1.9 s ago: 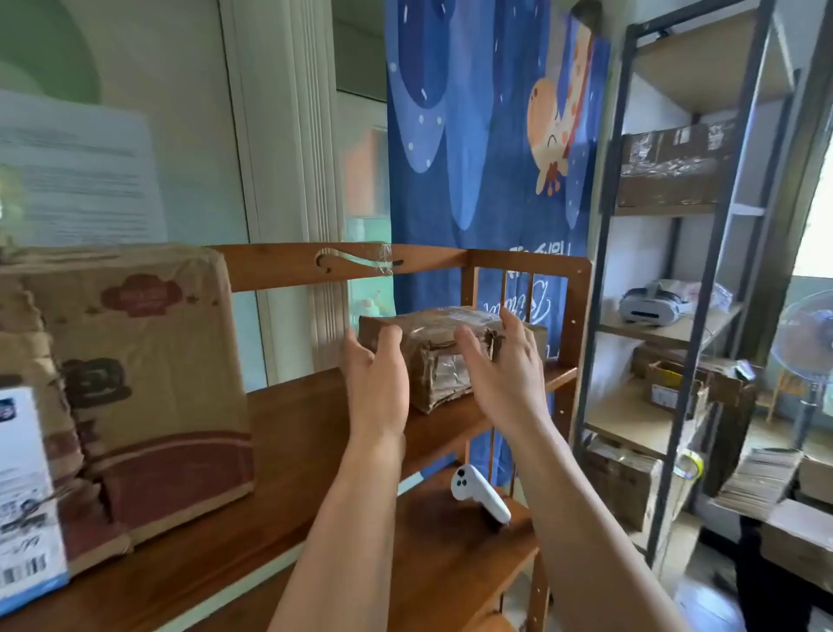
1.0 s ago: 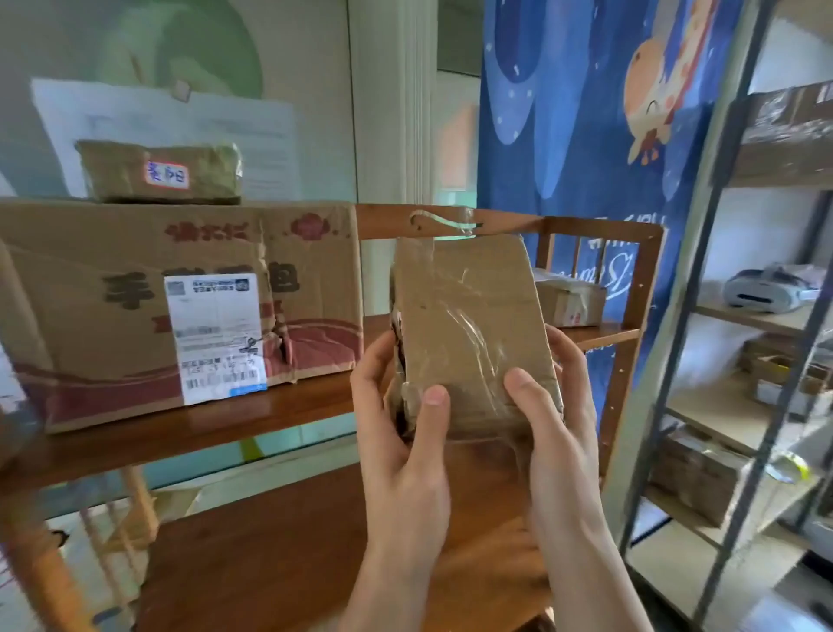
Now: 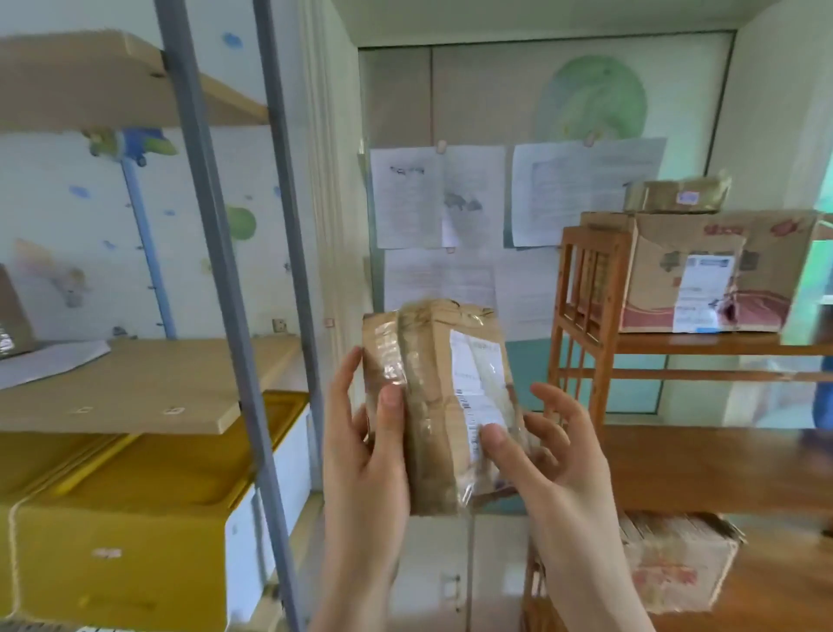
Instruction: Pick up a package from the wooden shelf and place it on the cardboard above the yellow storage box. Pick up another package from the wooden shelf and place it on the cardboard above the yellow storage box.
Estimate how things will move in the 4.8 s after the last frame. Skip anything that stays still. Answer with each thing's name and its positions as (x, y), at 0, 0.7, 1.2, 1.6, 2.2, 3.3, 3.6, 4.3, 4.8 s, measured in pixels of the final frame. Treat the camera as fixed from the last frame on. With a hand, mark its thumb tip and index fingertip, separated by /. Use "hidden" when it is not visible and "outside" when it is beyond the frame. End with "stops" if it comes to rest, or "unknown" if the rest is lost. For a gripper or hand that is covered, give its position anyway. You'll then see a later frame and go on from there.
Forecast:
small crumpled taped cardboard package: (440, 404) (335, 376) (254, 431) (145, 400) (76, 419) (132, 372) stops
left hand: (400, 387)/(395, 348) (231, 425)/(188, 369) (168, 449)/(177, 396) (31, 435)/(29, 387) outside (61, 369)/(70, 363) (45, 364)/(40, 342) (283, 376)/(291, 319) (763, 402)/(769, 324)
right hand: (480, 433)/(512, 384) (373, 415)/(440, 351) (322, 388)/(347, 373) (112, 458)/(161, 375) (65, 387)/(132, 367) (117, 382)/(147, 348) (111, 378)/(153, 340) (308, 393)/(396, 327) outside

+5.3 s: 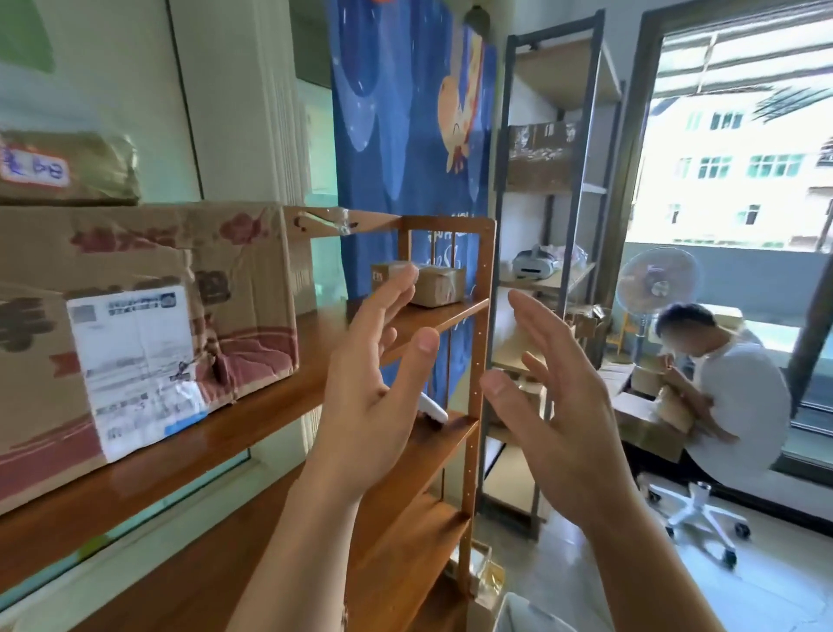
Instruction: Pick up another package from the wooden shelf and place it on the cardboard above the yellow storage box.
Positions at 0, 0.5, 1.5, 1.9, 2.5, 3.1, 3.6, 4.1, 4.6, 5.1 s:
long cardboard package with red-printed tape: (422, 284) (437, 273) (440, 325) (206, 592) hidden hidden hidden hidden hidden hidden
left hand: (431, 324)/(412, 265) (447, 267)/(430, 257) (435, 398)/(401, 380) unknown
right hand: (485, 375)/(508, 291) (464, 266)/(473, 248) (491, 395)/(504, 360) (436, 537)/(439, 442) unknown

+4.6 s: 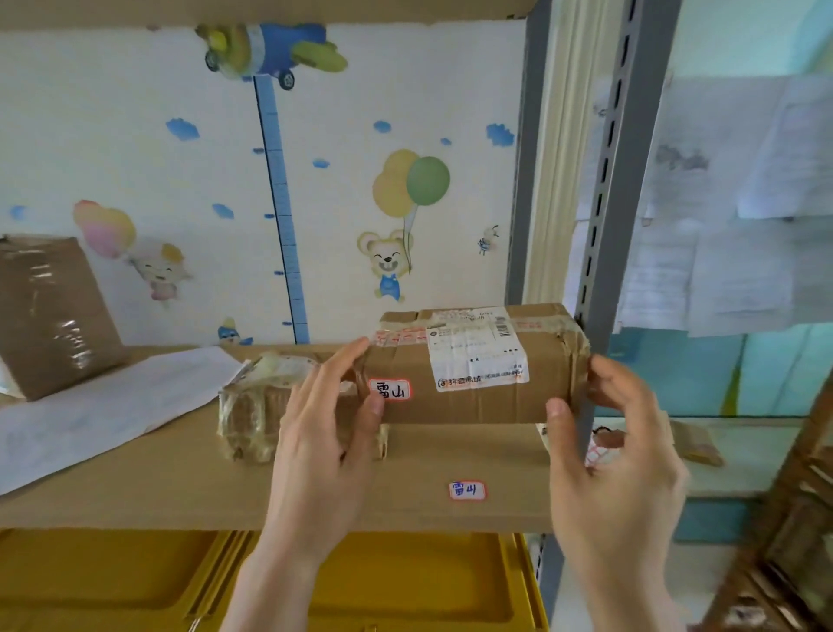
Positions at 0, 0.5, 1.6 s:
long cardboard package with red-printed tape: (471, 365) (470, 360) (453, 399)
left hand: (381, 387)/(366, 331) (411, 388)/(390, 320) (387, 434)/(413, 355)
right hand: (555, 397)/(593, 362) (544, 362)/(595, 330) (512, 415)/(536, 368)

